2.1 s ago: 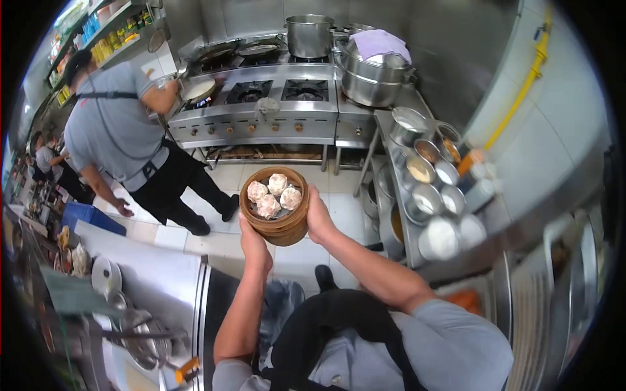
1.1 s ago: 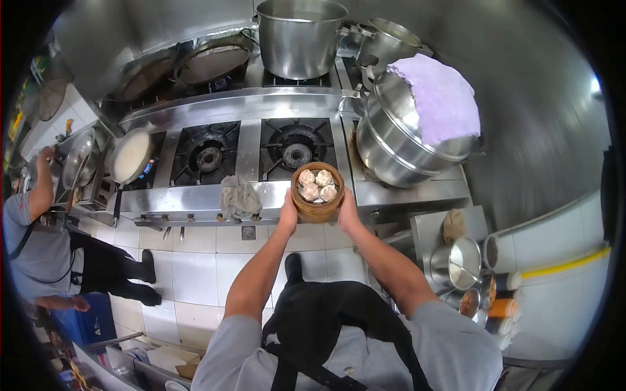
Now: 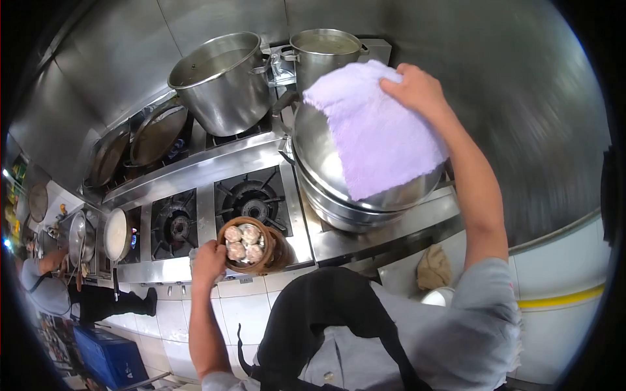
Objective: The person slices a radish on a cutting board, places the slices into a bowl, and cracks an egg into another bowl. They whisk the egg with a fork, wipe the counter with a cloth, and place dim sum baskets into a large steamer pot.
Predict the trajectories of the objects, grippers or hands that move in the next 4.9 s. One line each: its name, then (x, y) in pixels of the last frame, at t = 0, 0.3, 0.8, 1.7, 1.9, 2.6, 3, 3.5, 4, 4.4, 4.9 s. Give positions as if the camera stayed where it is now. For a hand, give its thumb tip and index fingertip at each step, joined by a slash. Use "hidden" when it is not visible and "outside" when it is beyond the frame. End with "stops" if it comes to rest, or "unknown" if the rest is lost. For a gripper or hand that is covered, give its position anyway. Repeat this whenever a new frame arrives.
bamboo dim sum basket: (245, 243) (251, 198) (369, 185) (372, 190) stops
bamboo dim sum basket: (271, 250) (271, 250) (271, 250) (263, 248) (251, 239) (329, 145) (331, 152) stops
bamboo dim sum basket: (282, 253) (282, 253) (282, 253) (282, 253) (282, 253) (282, 253) (282, 253) (267, 251) (295, 142) (387, 127) hidden
domed steel steamer lid: (370, 142) (401, 92) (446, 113) (423, 122) (446, 136) (479, 169) (484, 167) (459, 160) (488, 174) (498, 190) (401, 118)
lavender cloth: (381, 127) (452, 95) (490, 111) (469, 102) (494, 123) (521, 168) (532, 162) (510, 146) (539, 192) (535, 210) (424, 105)
left hand: (221, 246)/(222, 253) (216, 195)/(214, 206) (349, 169)/(345, 168) (245, 242)/(242, 242) (232, 229)/(230, 227) (315, 127)/(312, 126) (255, 185)/(254, 176) (248, 252)/(243, 249) (254, 135)/(253, 139) (366, 121)/(361, 127) (253, 149)/(255, 145)
right hand: (384, 81)/(401, 71) (475, 42)/(479, 48) (526, 83)/(532, 85) (516, 87)/(520, 85) (546, 116)/(545, 106) (566, 180)/(571, 168) (571, 188)/(574, 181) (559, 153)/(560, 154) (572, 219)/(578, 210) (567, 232)/(574, 220) (455, 79)/(460, 62)

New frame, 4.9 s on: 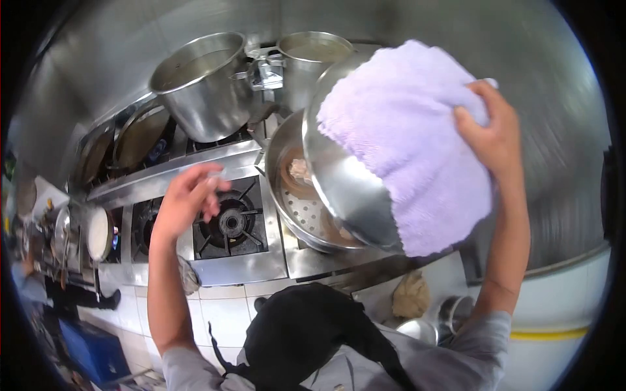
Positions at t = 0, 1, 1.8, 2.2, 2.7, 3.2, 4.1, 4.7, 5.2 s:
domed steel steamer lid: (386, 152) (333, 182) (340, 180) (333, 178) hidden hidden hidden hidden hidden
lavender cloth: (416, 142) (353, 156) (348, 156) (338, 147) hidden hidden hidden hidden hidden
left hand: (216, 179)/(221, 171) (224, 344)/(224, 344) (237, 374)/(238, 376) (228, 362)/(230, 362) (247, 387)/(253, 388) outside outside outside outside
right hand: (459, 111)/(468, 89) (364, 109)/(370, 99) (361, 110)/(379, 86) (291, 72)/(298, 67) (82, 269)/(66, 254) unknown

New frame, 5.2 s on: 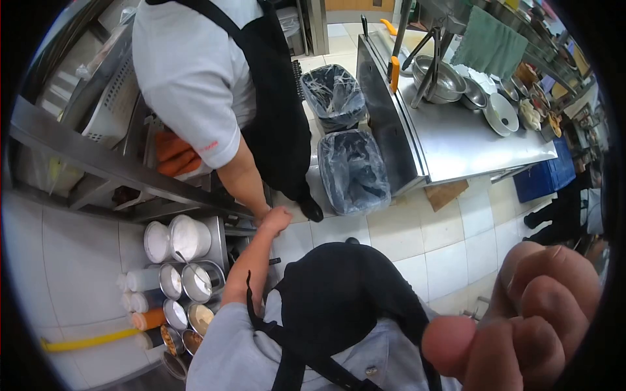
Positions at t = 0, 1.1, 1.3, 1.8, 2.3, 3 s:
left hand: (290, 216)/(287, 217) (293, 172)/(290, 173) (289, 155)/(286, 156) (293, 155)/(292, 156) (280, 95)/(278, 101) (303, 67)/(302, 70)

